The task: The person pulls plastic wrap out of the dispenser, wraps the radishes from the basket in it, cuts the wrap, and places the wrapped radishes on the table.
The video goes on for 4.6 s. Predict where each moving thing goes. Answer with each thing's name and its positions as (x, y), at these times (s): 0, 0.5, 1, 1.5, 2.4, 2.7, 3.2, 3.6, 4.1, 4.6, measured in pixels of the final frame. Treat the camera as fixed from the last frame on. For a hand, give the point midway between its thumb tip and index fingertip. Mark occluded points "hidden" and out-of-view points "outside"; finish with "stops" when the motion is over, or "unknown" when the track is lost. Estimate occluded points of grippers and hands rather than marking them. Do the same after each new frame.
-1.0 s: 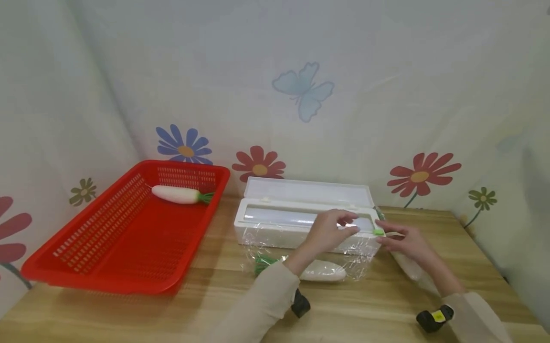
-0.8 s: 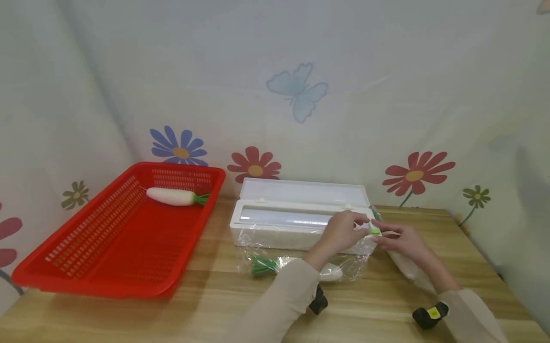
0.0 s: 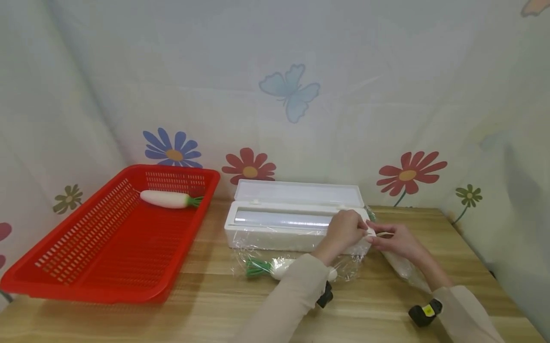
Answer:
white radish with green top: (285, 267) (285, 267) (285, 267) (285, 267) (285, 267) (285, 267) (285, 267) (285, 267) (293, 281) (295, 281)
clear plastic wrap sheet: (284, 249) (284, 249) (284, 249) (284, 249) (284, 249) (284, 249) (284, 249) (292, 257) (291, 269) (292, 275)
left hand: (359, 229) (323, 228) (277, 225) (252, 222) (234, 221) (232, 220) (226, 234) (233, 242) (233, 251) (234, 252)
right hand: (359, 228) (360, 228) (360, 228) (359, 228) (359, 228) (360, 228) (366, 239) (348, 245) (349, 257) (355, 263)

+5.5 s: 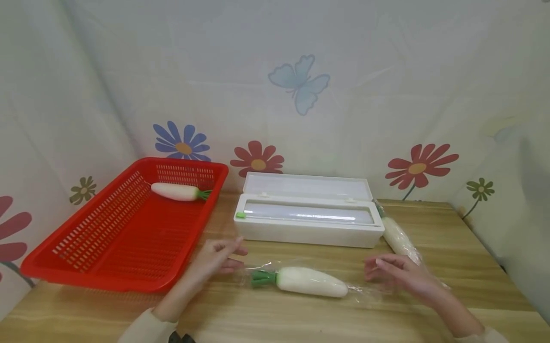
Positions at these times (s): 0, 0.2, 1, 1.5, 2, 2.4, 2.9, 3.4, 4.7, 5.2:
left hand: (241, 245) (245, 259) (245, 271) (247, 271) (246, 268) (247, 271) (248, 269) (248, 269) (250, 259) (249, 261)
right hand: (362, 260) (359, 272) (352, 287) (353, 283) (354, 277) (351, 272) (349, 277) (352, 276) (352, 270) (351, 270)

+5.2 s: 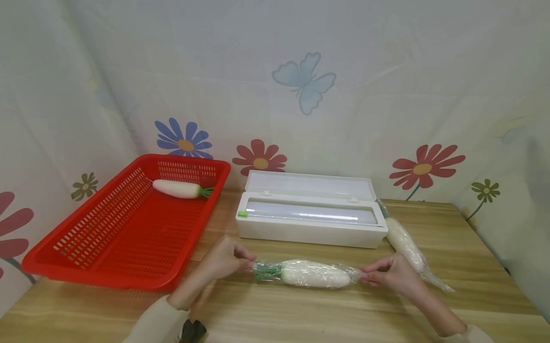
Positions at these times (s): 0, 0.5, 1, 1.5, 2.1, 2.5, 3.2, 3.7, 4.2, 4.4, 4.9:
white radish with green top: (307, 273) (307, 273) (307, 278) (307, 278) (301, 273) (354, 225) (417, 216) (420, 225) (421, 230) (426, 231) (426, 231)
clear plastic wrap sheet: (308, 273) (308, 273) (307, 278) (307, 278) (301, 273) (354, 225) (417, 216) (420, 225) (421, 230) (428, 236) (428, 236)
left hand: (250, 260) (249, 261) (244, 243) (239, 209) (245, 206) stops
right hand: (354, 270) (356, 271) (354, 265) (314, 270) (306, 272) (352, 233) (411, 223) (415, 230) (417, 233) (417, 232) (395, 213)

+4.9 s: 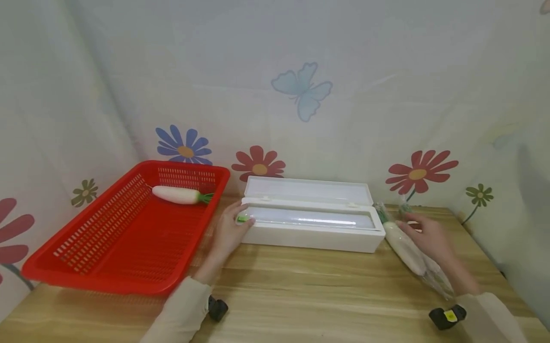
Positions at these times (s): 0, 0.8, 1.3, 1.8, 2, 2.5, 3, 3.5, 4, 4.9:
clear plastic wrap sheet: hidden (309, 221) (310, 220) (311, 216) (312, 218) (313, 208) (314, 193) (318, 175) (323, 165) (317, 274)
left hand: (247, 210) (257, 216) (257, 213) (259, 208) (259, 210) (256, 191) (252, 165) (249, 135) (246, 125) (235, 311)
right hand: (392, 216) (354, 225) (356, 222) (356, 216) (355, 220) (360, 202) (370, 175) (383, 142) (403, 132) (401, 305)

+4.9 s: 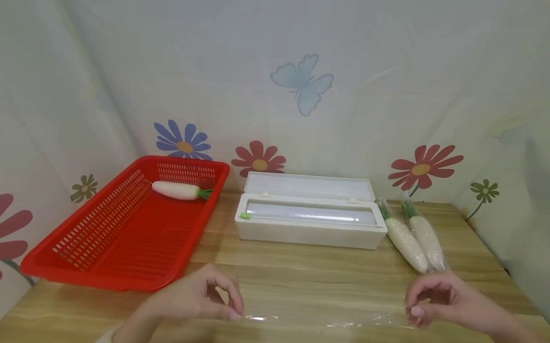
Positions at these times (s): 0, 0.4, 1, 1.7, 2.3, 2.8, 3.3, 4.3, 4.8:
clear plastic wrap sheet: (318, 272) (314, 279) (313, 281) (311, 283) (308, 279) stops
left hand: (235, 310) (235, 334) (237, 335) (241, 335) (241, 313) (217, 266) (178, 180) (184, 180) (180, 193)
right hand: (405, 304) (387, 330) (376, 338) (369, 336) (363, 324) (362, 326) (361, 323) (358, 319) (357, 320)

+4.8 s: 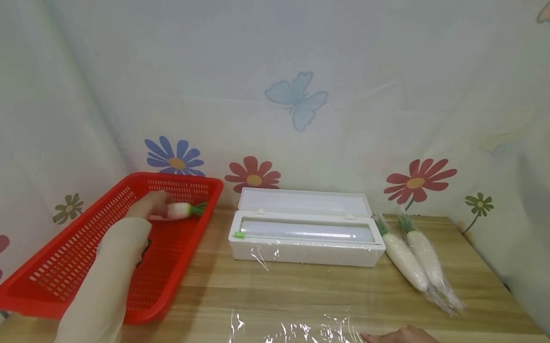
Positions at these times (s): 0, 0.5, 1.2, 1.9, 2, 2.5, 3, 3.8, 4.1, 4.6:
white radish with green top: (175, 211) (173, 207) (168, 200) (249, 266) (267, 279) (312, 309) (313, 311) (310, 314) (307, 312) (305, 311)

